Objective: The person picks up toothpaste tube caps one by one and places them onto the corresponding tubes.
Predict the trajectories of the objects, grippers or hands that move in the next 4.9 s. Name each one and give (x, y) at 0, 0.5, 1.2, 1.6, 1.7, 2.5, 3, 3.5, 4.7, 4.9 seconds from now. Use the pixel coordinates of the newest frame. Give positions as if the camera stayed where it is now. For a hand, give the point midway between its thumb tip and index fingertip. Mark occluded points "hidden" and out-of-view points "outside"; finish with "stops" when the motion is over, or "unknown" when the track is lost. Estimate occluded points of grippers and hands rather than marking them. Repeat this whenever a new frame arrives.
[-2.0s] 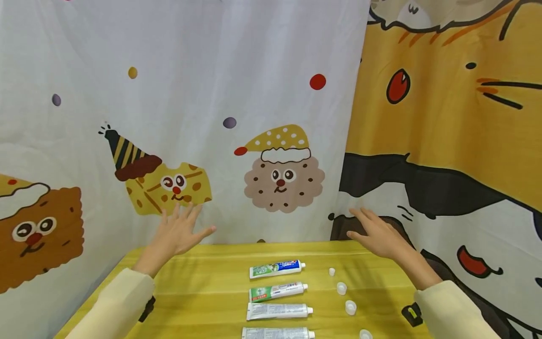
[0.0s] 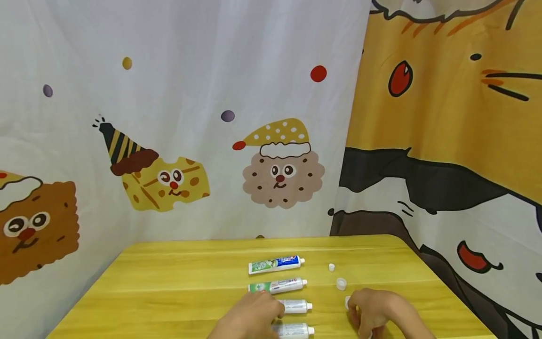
large silver-white toothpaste tube: (280, 331) (279, 331) (280, 332) (282, 328) (284, 326) (286, 310) stops
large white toothpaste cap: (370, 335) (361, 321) (350, 301) (342, 283) (342, 277) (328, 277) (319, 288) (317, 292) stops
left hand: (280, 333) (277, 338) outside (285, 338) (287, 337) (290, 317) stops
right hand: (363, 335) (366, 325) (350, 306) (341, 285) (340, 281) (327, 279) (320, 290) (318, 295) stops

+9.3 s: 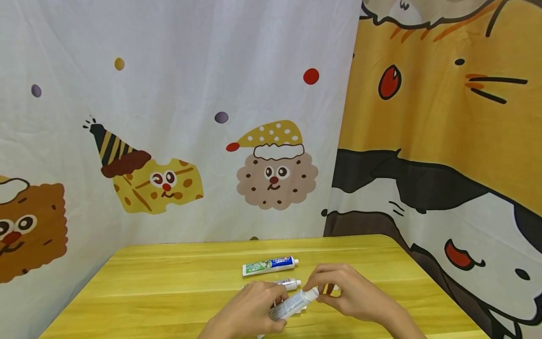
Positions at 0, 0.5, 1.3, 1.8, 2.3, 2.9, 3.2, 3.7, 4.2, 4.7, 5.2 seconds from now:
large silver-white toothpaste tube: (283, 311) (283, 311) (283, 311) (277, 318) (275, 327) (273, 333) stops
large white toothpaste cap: (313, 294) (312, 294) (313, 297) (308, 308) (306, 324) (305, 332) stops
left hand: (289, 316) (288, 316) (290, 318) (281, 324) (281, 336) outside (281, 334) (277, 305) (276, 308) stops
right hand: (312, 299) (310, 298) (310, 302) (319, 285) (321, 285) (322, 286) (323, 285) (324, 275) (331, 295) (341, 306) (344, 306)

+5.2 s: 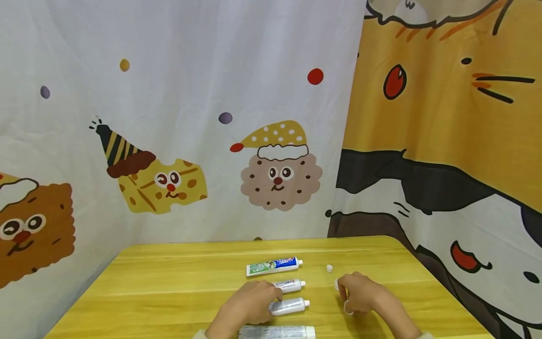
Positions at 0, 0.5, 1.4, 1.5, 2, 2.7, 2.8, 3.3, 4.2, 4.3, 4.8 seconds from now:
slim white toothpaste tube: (278, 308) (278, 309) (281, 296) (281, 296) (285, 287) stops
medium white toothpaste cap: (348, 307) (348, 308) (335, 281) (334, 280) (328, 262) (319, 261) (317, 262) (314, 266) stops
left hand: (279, 313) (275, 313) (281, 306) (281, 305) (285, 296) (289, 290) stops
right hand: (349, 308) (349, 310) (334, 288) (332, 285) (325, 266) (318, 263) (317, 264) (315, 268) (314, 270) stops

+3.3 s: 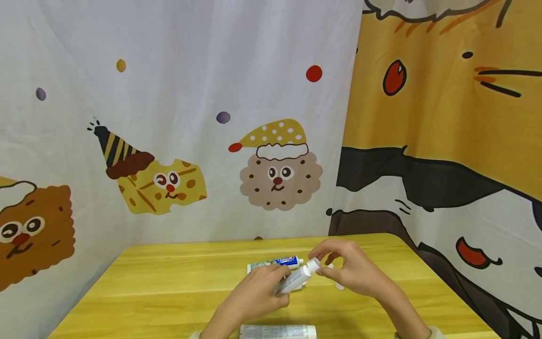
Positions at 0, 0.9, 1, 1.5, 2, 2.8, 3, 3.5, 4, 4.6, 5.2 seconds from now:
right hand: (315, 267) (314, 269) (314, 270) (312, 272) (314, 270) (312, 274) (312, 276) (311, 279) stops

